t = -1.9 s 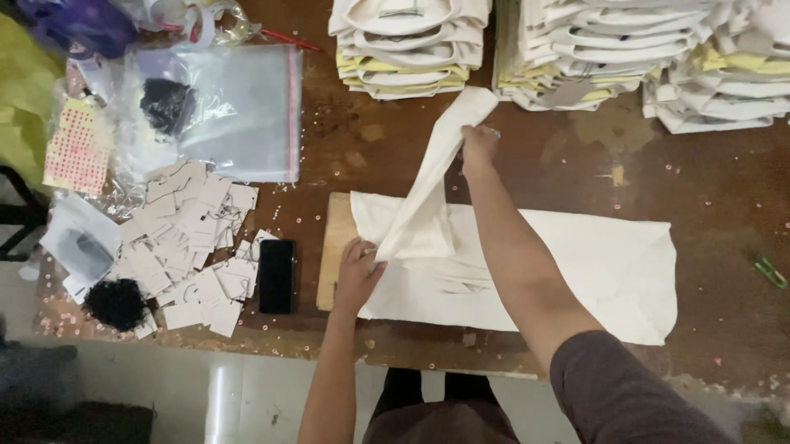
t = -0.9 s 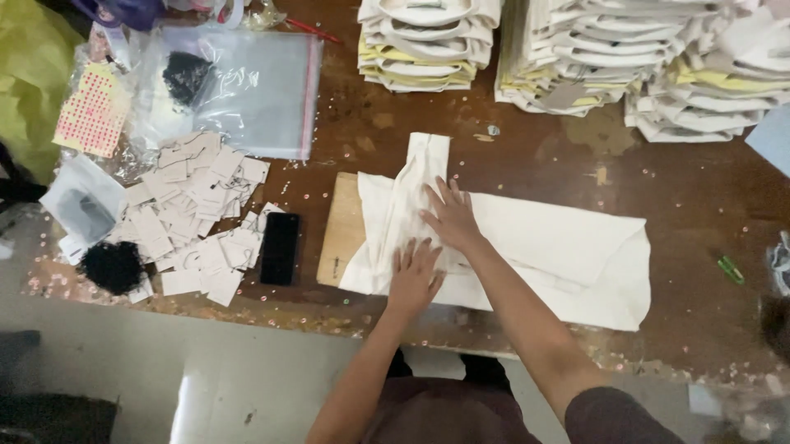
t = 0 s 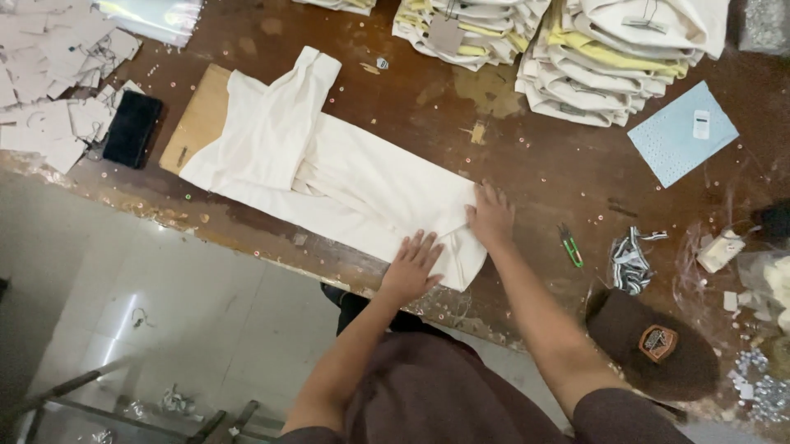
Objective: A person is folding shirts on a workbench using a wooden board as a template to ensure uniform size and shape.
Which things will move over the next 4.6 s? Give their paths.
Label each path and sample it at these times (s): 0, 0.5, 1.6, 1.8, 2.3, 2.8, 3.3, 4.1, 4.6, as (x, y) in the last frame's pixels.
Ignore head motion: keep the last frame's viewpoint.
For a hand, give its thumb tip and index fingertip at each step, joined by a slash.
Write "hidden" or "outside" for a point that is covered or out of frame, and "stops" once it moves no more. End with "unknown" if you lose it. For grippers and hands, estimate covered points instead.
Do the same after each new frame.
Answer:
cream long-sleeved shirt: (339, 179) (322, 177) (302, 173) (304, 170) (297, 170) (291, 166) (290, 166) (294, 150) (294, 150)
wooden folding board: (200, 120) (200, 120) (200, 120) (196, 109) (304, 202) (320, 206) (435, 238) (433, 172) (433, 172)
left hand: (440, 278)/(443, 247) (368, 242)/(372, 236) (162, 156)/(166, 172) (172, 152)/(175, 163) (229, 228)/(225, 215) (225, 215)/(224, 216) (227, 202)/(205, 211) (68, 45)/(54, 35) (95, 23)/(95, 15)
right hand: (467, 208)/(476, 190) (429, 200)/(414, 186) (239, 97)/(259, 87) (245, 105)/(267, 84) (289, 117)/(287, 116) (328, 211)/(331, 214) (481, 253)/(481, 253) (173, 125)/(197, 100) (190, 132)/(215, 109)

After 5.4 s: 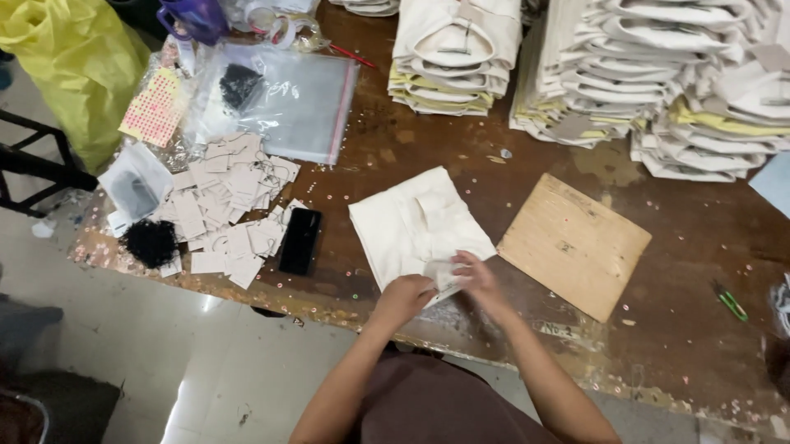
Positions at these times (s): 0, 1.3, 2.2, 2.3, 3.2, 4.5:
paper hang tag with string: (441, 276) (492, 295) (473, 298) (474, 300) hidden (453, 325)
left hand: (432, 289)/(432, 282) (441, 313)/(441, 295) (446, 291)/(449, 289) (444, 292)/(451, 290) (434, 272)/(430, 256) (445, 291)/(451, 274)
right hand: (455, 280)/(452, 269) (492, 283)/(485, 292) (458, 295)/(451, 298) (453, 294)/(447, 298) (459, 314)/(458, 312) (449, 293)/(444, 289)

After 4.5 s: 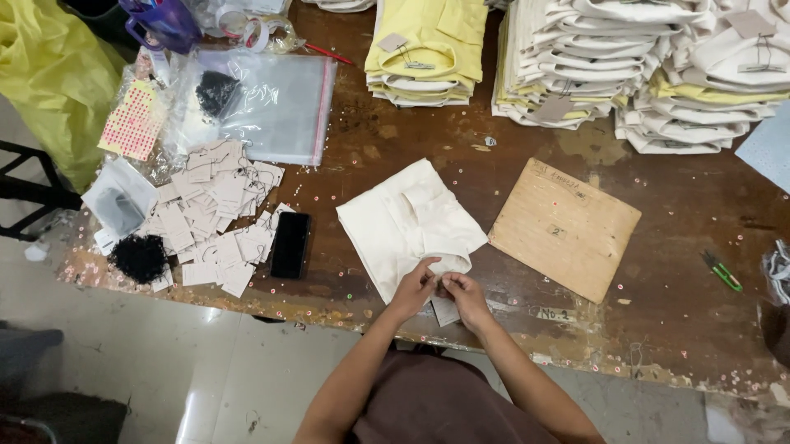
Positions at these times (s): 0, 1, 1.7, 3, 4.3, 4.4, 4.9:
cream long-sleeved shirt: (410, 227) (410, 227) (410, 227) (403, 233) (430, 24) stops
paper hang tag with string: (446, 312) (444, 309) (440, 307) (429, 12) stops
left hand: (436, 279)/(441, 262) (436, 277)/(442, 263) (438, 280)/(435, 259) (387, 263)/(363, 265) (373, 52)/(367, 47) (379, 110)/(375, 100) (446, 412)/(468, 405)
right hand: (441, 281)/(436, 277) (439, 279)/(435, 277) (439, 282)/(436, 279) (435, 219)/(457, 212) (470, 61)/(474, 56) (463, 131)/(473, 119) (454, 406)/(470, 399)

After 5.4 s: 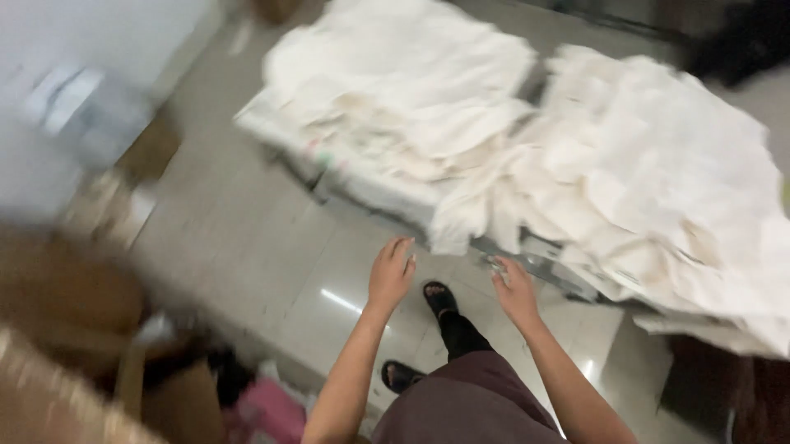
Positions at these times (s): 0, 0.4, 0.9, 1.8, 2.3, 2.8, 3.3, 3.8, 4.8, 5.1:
cream long-sleeved shirt: (654, 173) (654, 173) (628, 171) outside outside outside outside outside outside outside
left hand: (414, 255)/(414, 239) (582, 223)/(602, 209) (544, 178)/(540, 185) outside outside outside outside outside outside outside
right hand: (495, 271)/(498, 256) (689, 293)/(695, 290) (732, 206)/(726, 190) outside outside outside outside unknown

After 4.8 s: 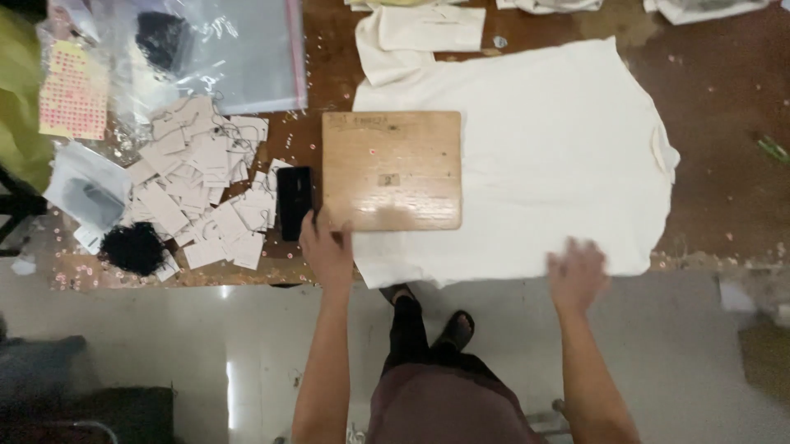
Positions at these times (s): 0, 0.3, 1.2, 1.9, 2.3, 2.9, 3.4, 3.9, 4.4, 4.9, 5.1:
wooden folding board: (391, 170) (370, 165) stops
cream long-sleeved shirt: (506, 166) (510, 168) (537, 136) (532, 118) (520, 125) (512, 159) (511, 158) (537, 154) (556, 166) (555, 169) (541, 168)
left hand: (348, 237)/(325, 218) (404, 292)/(397, 283) (385, 260)/(375, 264) (395, 165)/(390, 159) (406, 66)/(382, 66) (395, 194)/(395, 189) (402, 180)/(411, 189) (457, 186)/(446, 168) (672, 249)/(670, 206) (579, 223)/(564, 223) (601, 224)/(559, 221)
right hand: (555, 263)/(567, 252) (588, 279)/(551, 266) (473, 267)/(483, 240) (618, 152)/(597, 134) (595, 91)/(589, 83) (455, 65)/(465, 65) (438, 157)/(446, 142) (485, 141)/(481, 118) (664, 143)/(673, 120) (635, 169)/(615, 156) (600, 187)/(580, 184)

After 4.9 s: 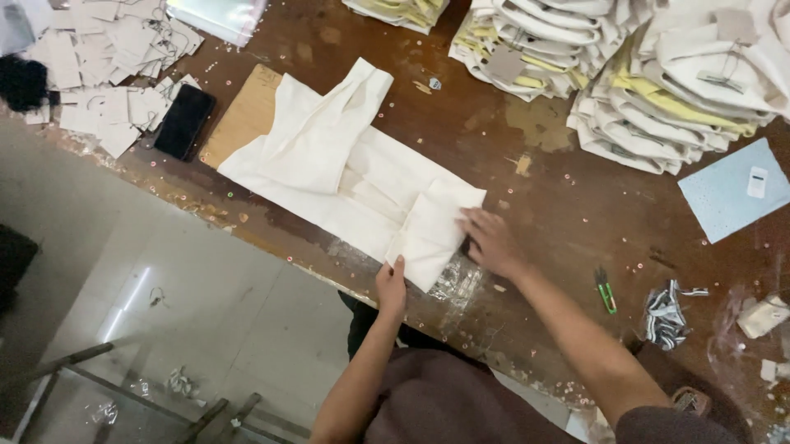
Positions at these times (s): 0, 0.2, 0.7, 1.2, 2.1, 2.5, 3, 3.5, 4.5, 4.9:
wooden folding board: (244, 115) (244, 115) (244, 115) (266, 117) (395, 207) (476, 186) stops
cream long-sleeved shirt: (352, 179) (345, 172) (313, 155) (290, 132) (309, 144) (314, 142) (298, 119) stops
paper hang tag with string: hidden hidden hidden hidden hidden hidden hidden (124, 16) (339, 207) (331, 213)
left hand: (400, 254)/(398, 251) (401, 259)/(380, 242) (227, 158)/(234, 164) (193, 160)/(191, 160) (276, 196)/(280, 200) (264, 183)/(266, 191) (112, 21)/(96, 10) (135, 17)/(135, 8) (292, 186)/(296, 181) (280, 176)/(288, 169)
right hand: (469, 233)/(458, 213) (437, 235)/(423, 223) (243, 106)/(246, 107) (293, 73)/(299, 58) (416, 234)/(419, 234) (357, 165)/(381, 151) (210, 102)/(228, 78) (247, 130)/(268, 107) (297, 194)/(306, 184) (305, 186)/(303, 186)

